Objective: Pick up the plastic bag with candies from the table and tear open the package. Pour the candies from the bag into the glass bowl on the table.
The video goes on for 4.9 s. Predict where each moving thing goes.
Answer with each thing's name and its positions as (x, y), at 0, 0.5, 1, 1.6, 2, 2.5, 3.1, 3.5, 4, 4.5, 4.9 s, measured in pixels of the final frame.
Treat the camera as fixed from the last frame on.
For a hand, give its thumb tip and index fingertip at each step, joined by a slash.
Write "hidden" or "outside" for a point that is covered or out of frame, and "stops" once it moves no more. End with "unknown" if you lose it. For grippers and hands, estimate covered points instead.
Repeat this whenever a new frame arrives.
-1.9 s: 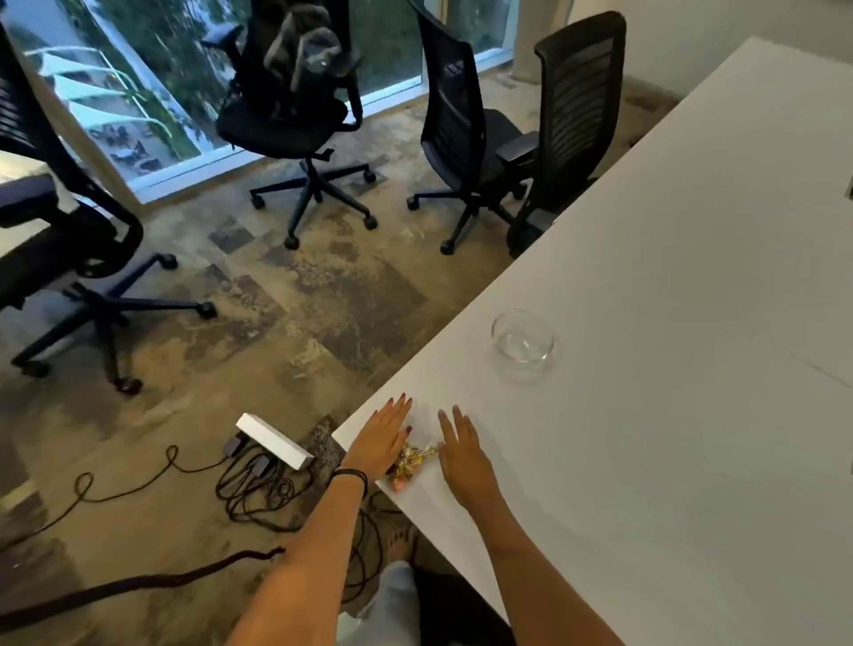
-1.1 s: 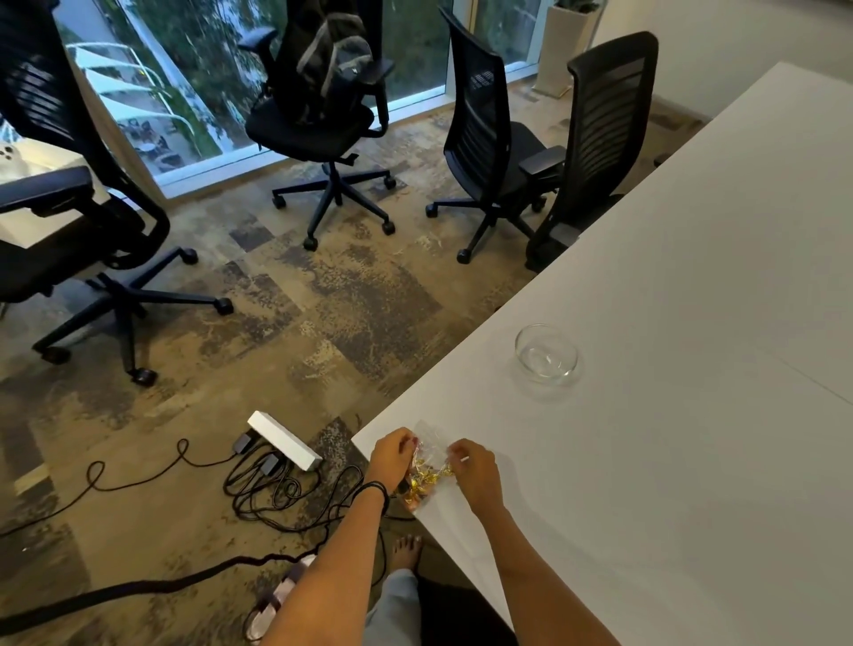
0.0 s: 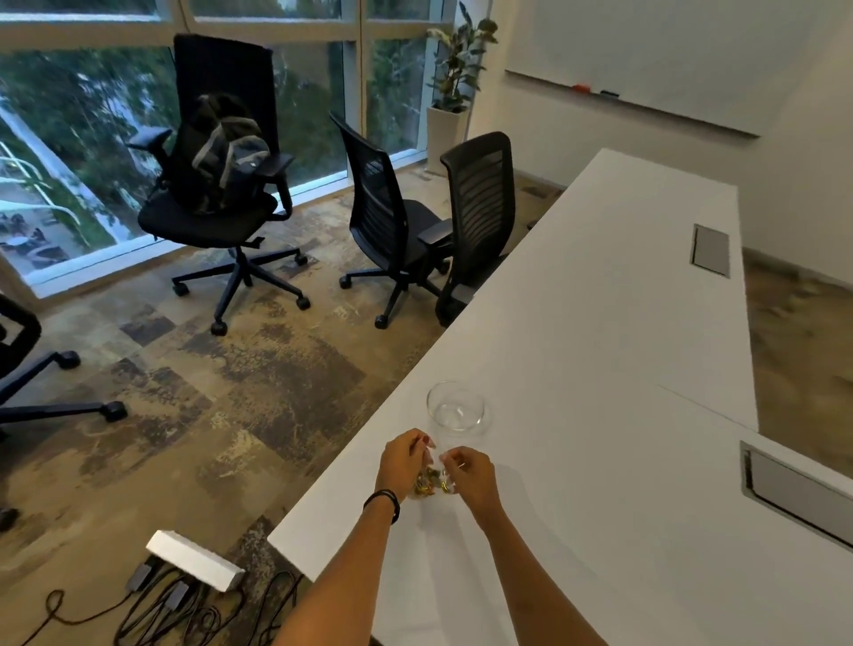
clear plastic candy bag: (433, 473) (571, 388) (725, 404) (788, 412) (790, 412) (762, 411) (670, 406) (581, 382) (486, 413) (467, 407) (460, 399)
orange and gold wrapped candies: (432, 482) (566, 401) (711, 422) (767, 426) (769, 421) (739, 420) (648, 416) (574, 402) (491, 426) (463, 412) (459, 411)
left hand: (419, 444)/(434, 450) (565, 359)/(579, 365) (741, 358)/(732, 394) (785, 365)/(803, 394) (797, 355)/(766, 380) (758, 363)/(742, 373) (697, 362)/(672, 377) (571, 326)/(572, 345) (454, 387)/(462, 395) (455, 406)/(442, 397) (444, 398)/(443, 397)
right hand: (444, 456)/(441, 465) (584, 376)/(576, 379) (741, 380)/(726, 383) (834, 400)/(813, 392) outside/(843, 408) (834, 408)/(826, 408) (673, 407)/(655, 384) (595, 392)/(579, 381) (499, 416)/(499, 412) (476, 411)/(478, 408) (476, 401)/(475, 395)

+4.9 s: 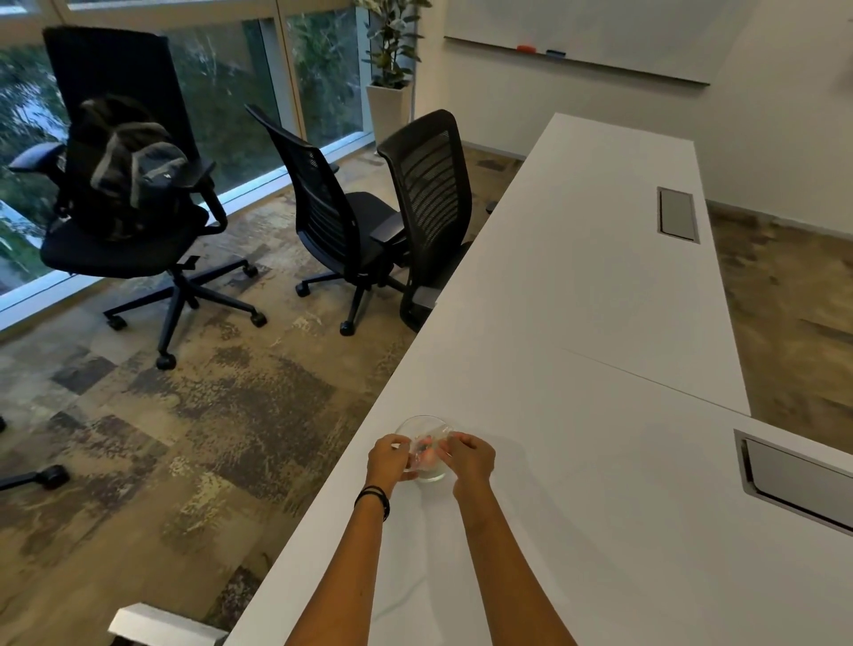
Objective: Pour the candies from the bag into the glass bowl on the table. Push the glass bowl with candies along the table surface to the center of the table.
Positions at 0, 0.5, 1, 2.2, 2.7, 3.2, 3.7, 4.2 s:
clear plastic candy bag: (426, 448) (431, 433) (434, 446) outside (343, 645) hidden hidden hidden
small glass bowl: (426, 446) (426, 446) (426, 446) (426, 446) (426, 446) (426, 446) (431, 442) (461, 405)
orange and gold wrapped candies: (426, 453) (426, 453) (426, 453) (426, 453) (426, 453) (426, 453) (433, 449) (461, 412)
left hand: (408, 446)/(409, 442) (413, 422)/(415, 427) (438, 441)/(412, 427) outside (353, 499)/(362, 496) (395, 441)/(394, 437) (407, 432)/(417, 431) (437, 392)/(445, 386)
right hand: (445, 446)/(443, 440) (451, 422)/(450, 418) (470, 470)/(471, 467) outside (423, 503)/(415, 515) (463, 464)/(470, 448) (449, 442)/(445, 434) (485, 403)/(474, 395)

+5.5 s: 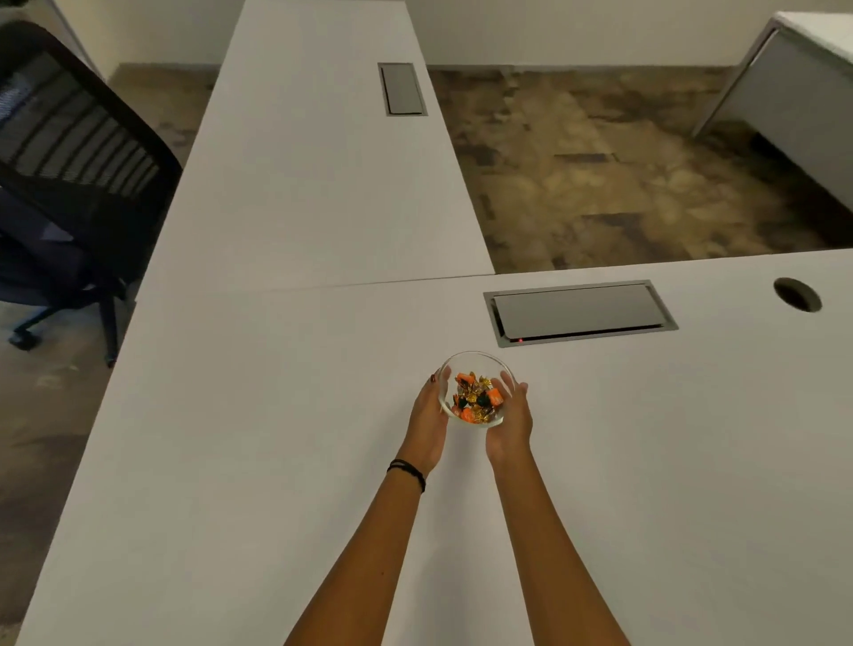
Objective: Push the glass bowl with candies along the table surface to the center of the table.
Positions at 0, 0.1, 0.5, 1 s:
small glass bowl: (476, 389) (483, 396) (493, 408) (491, 414)
orange and gold wrapped candies: (476, 398) (483, 403) (494, 414) (492, 421)
left hand: (447, 374)/(458, 364) (457, 380)/(464, 372) (465, 392)/(473, 384) (466, 396)/(472, 393)
right hand: (520, 386)/(500, 375) (527, 391)/(508, 381) (520, 396)/(514, 391) (516, 403)/(514, 397)

